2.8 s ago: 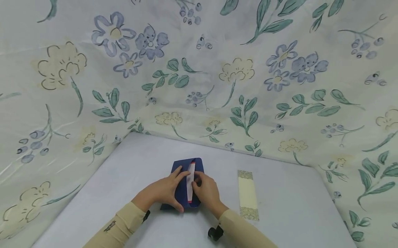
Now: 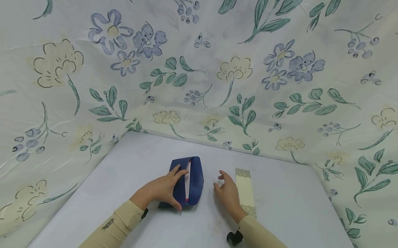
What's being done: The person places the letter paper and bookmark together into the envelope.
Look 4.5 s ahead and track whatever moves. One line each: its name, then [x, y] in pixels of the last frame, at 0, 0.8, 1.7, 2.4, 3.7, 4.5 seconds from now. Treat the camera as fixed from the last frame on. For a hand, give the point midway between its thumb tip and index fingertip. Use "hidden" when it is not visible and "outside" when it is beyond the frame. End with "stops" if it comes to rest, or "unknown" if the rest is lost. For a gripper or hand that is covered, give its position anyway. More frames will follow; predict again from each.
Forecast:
right hand: [207, 176] [218, 179] [230, 180] [234, 183] stops

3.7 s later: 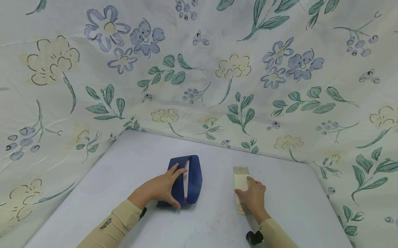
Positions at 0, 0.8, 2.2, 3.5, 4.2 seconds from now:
cream bookmark with patterned ends: [242, 189] [242, 189] [238, 185] [228, 182] [224, 181]
right hand: [232, 183] [233, 181] [231, 176] [221, 172] [217, 171]

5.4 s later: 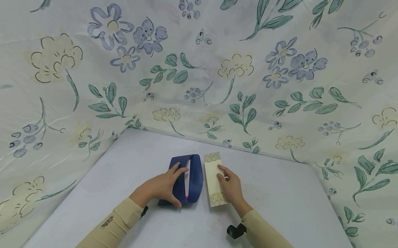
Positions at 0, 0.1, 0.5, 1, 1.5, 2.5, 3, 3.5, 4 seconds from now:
cream bookmark with patterned ends: [215, 179] [215, 179] [214, 178] [210, 179] [206, 180] [203, 178] [202, 178] [198, 178] [197, 178]
right hand: [208, 169] [207, 168] [207, 167] [203, 168] [199, 169] [196, 168] [194, 168] [192, 169] [190, 170]

